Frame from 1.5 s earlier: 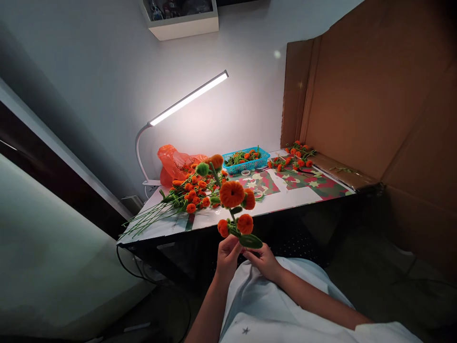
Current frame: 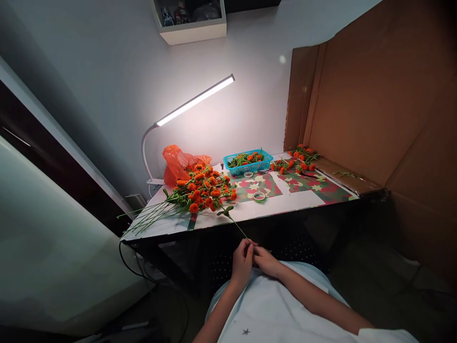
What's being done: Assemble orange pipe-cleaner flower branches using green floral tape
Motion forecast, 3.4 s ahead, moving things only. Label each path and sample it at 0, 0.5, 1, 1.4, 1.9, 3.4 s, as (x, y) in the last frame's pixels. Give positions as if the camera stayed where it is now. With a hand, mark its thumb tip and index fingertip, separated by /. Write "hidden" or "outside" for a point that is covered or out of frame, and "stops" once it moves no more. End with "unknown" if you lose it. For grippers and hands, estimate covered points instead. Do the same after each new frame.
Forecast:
orange flower branch with green leaves: (220, 203) (183, 185) (179, 185) (209, 173) (252, 168) (175, 178)
left hand: (254, 245)/(257, 246) (239, 230)/(241, 233) (239, 233)/(242, 232) (242, 242)/(249, 242) (252, 251)/(248, 238) (122, 201)/(131, 202)
right hand: (245, 254)/(248, 259) (255, 244)/(250, 248) (252, 255)/(252, 256) (255, 269)/(251, 276) (244, 273)/(249, 281) (247, 267)/(246, 271)

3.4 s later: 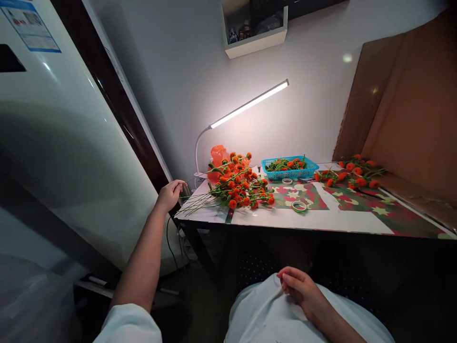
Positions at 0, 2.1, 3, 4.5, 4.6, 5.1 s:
orange flower branch with green leaves: (223, 172) (230, 184) (230, 184) hidden hidden hidden
right hand: (281, 274)/(278, 278) (283, 270)/(280, 273) (332, 185)/(328, 182) (309, 187)/(306, 187) stops

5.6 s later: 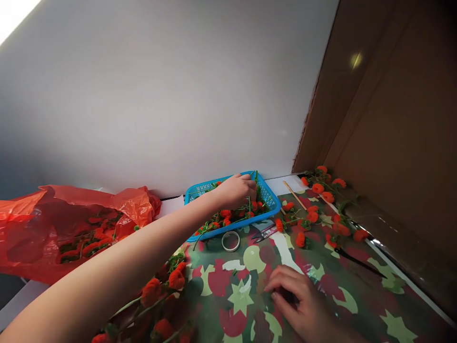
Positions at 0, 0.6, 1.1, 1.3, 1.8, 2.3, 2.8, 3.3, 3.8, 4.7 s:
single orange pipe-cleaner flower: hidden (226, 214) (225, 209) (221, 200) (201, 203) (193, 204) (232, 249) (260, 259) (280, 275) (271, 264)
left hand: (246, 200)/(252, 202) (196, 234)/(196, 237) (224, 218)/(228, 211) (221, 206)/(224, 200) (197, 206)/(201, 203) (190, 207)/(192, 203) (226, 247)/(237, 247) (254, 238)/(255, 238) (265, 263)/(275, 264) (268, 264)/(267, 251)
right hand: (276, 292)/(268, 298) (275, 292)/(269, 301) (275, 293)/(269, 301) (274, 292)/(269, 300) (274, 294)/(268, 301) (274, 295)/(268, 302) (285, 274)/(279, 255) (279, 285)/(276, 301) (292, 285)/(287, 297) (283, 282)/(291, 312)

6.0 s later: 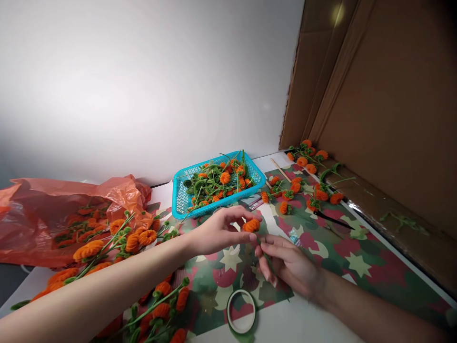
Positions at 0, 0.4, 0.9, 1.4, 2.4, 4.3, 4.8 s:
single orange pipe-cleaner flower: (256, 234) (259, 225) (252, 218) (239, 214) (265, 226) hidden hidden
left hand: (257, 237)/(260, 221) (264, 229)/(260, 238) (256, 221)/(252, 231) (257, 226)/(247, 237) (268, 254)/(259, 263) (220, 193)/(217, 193) (218, 193)/(216, 193)
right hand: (260, 241)/(257, 252) (263, 234)/(258, 246) (262, 239)/(259, 254) (263, 240)/(258, 256) (262, 237)/(259, 242) unknown

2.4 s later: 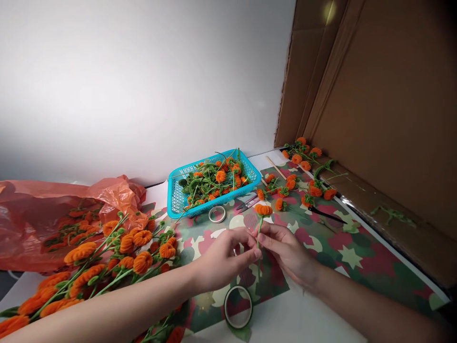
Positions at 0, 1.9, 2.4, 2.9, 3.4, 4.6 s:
single orange pipe-cleaner flower: hidden hidden hidden hidden (202, 154) (294, 134)
left hand: (264, 250)/(255, 259) (216, 191)/(213, 192) (214, 192)/(212, 191) (211, 183)/(210, 185) (178, 149)/(176, 155) (301, 146)/(298, 117)

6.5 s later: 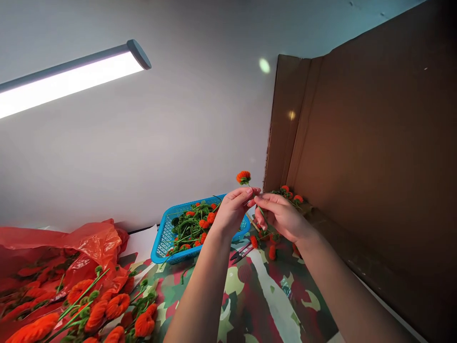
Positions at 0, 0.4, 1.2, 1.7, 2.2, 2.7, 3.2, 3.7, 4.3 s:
single orange pipe-cleaner flower: (248, 186) (240, 182) (244, 180) (244, 181) (241, 183) (238, 188) (237, 190) stops
right hand: (255, 196)/(250, 207) (253, 205)/(248, 211) (251, 205)/(250, 213) (247, 211)/(256, 210) (247, 205)/(251, 213) (245, 210)/(244, 217) (244, 213)/(245, 221) stops

